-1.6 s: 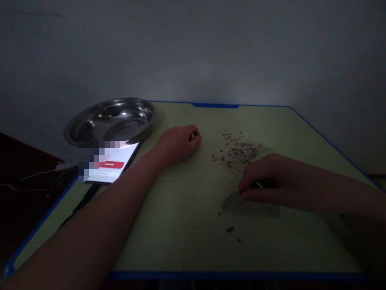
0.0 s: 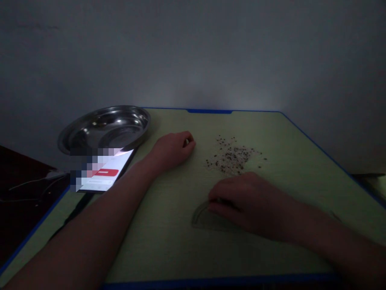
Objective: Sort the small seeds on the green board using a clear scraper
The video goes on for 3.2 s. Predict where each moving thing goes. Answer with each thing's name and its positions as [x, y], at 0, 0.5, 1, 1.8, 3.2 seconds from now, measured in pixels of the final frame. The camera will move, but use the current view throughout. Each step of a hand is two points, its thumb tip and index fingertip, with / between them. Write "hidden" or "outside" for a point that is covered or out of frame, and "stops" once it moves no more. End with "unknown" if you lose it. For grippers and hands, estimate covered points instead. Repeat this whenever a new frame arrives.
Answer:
clear plastic protractor scraper: [220, 217] [236, 172] [235, 170] [243, 143] [233, 175]
pile of small mixed seeds: [233, 158] [233, 158] [233, 153] [230, 153] [226, 173]
right hand: [212, 204]/[217, 209] [233, 171]/[238, 177] [240, 178]/[233, 179] [242, 140]/[241, 136] [233, 167]/[230, 172]

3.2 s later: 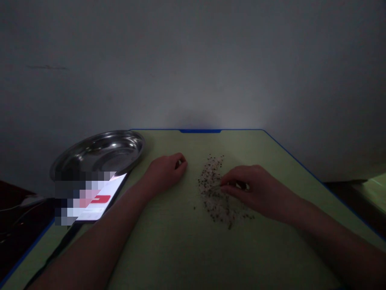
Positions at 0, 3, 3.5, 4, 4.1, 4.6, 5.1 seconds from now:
clear plastic protractor scraper: [223, 195] [247, 170] [248, 168] [268, 192] [273, 200] [278, 240] [280, 259]
right hand: [223, 187]/[221, 192] [243, 161]/[242, 164] [245, 158]/[244, 161] [260, 184]/[265, 187] [266, 193]/[271, 196] [272, 224]/[278, 228] [269, 243]/[274, 247]

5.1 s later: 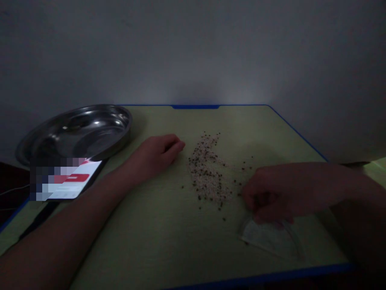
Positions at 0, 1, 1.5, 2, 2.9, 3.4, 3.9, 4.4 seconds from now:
clear plastic protractor scraper: [271, 237] [261, 212] [245, 247] [265, 222] [250, 212] [247, 250] [239, 223] [251, 201]
right hand: [260, 221]/[266, 225] [244, 205]/[248, 211] [234, 232]/[238, 233] [245, 217]/[245, 220] [235, 201]/[234, 206] [234, 240]/[237, 239] [229, 207]/[235, 213] [237, 188]/[243, 194]

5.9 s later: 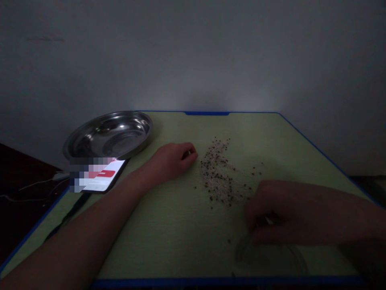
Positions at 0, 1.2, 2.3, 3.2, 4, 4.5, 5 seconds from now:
clear plastic protractor scraper: [271, 256] [261, 250] [244, 180] [229, 196] [232, 192] [231, 206] [236, 257]
pile of small mixed seeds: [218, 175] [218, 175] [212, 170] stops
right hand: [254, 244]/[257, 244] [247, 242]/[252, 242] [232, 166]/[240, 175] [222, 189]/[235, 197] [221, 182]/[232, 191] [218, 193]/[233, 201] [216, 232]/[230, 237]

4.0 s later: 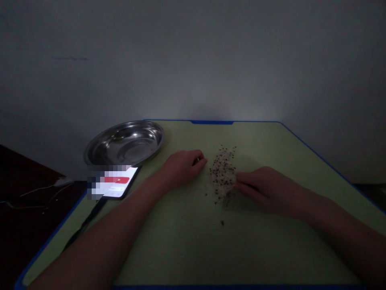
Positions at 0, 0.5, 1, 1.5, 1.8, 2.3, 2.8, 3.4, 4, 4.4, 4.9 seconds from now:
clear plastic protractor scraper: [242, 198] [243, 212] [253, 263] [256, 258] [259, 265] [252, 212] [245, 218] [247, 233] [253, 260] [251, 223] [253, 192]
right hand: [232, 188]/[243, 197] [230, 198]/[244, 207] [230, 238]/[244, 243] [234, 238]/[248, 245] [237, 250]/[255, 256] [233, 195]/[248, 204] [229, 201]/[242, 210] [230, 216]/[245, 222] [234, 251]/[253, 257] [234, 205]/[249, 212] [241, 181]/[258, 190]

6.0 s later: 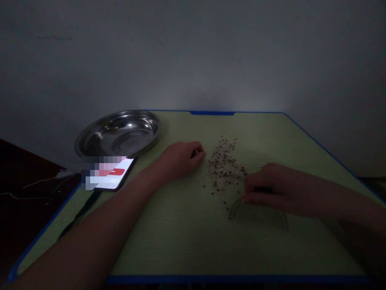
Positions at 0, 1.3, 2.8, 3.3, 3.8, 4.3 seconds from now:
clear plastic protractor scraper: [259, 213] [254, 201] [251, 229] [260, 202] [257, 213] [264, 248]
right hand: [241, 200]/[258, 208] [240, 189]/[256, 198] [237, 209]/[253, 216] [243, 185]/[259, 193] [239, 197]/[255, 204] [246, 228]/[255, 231]

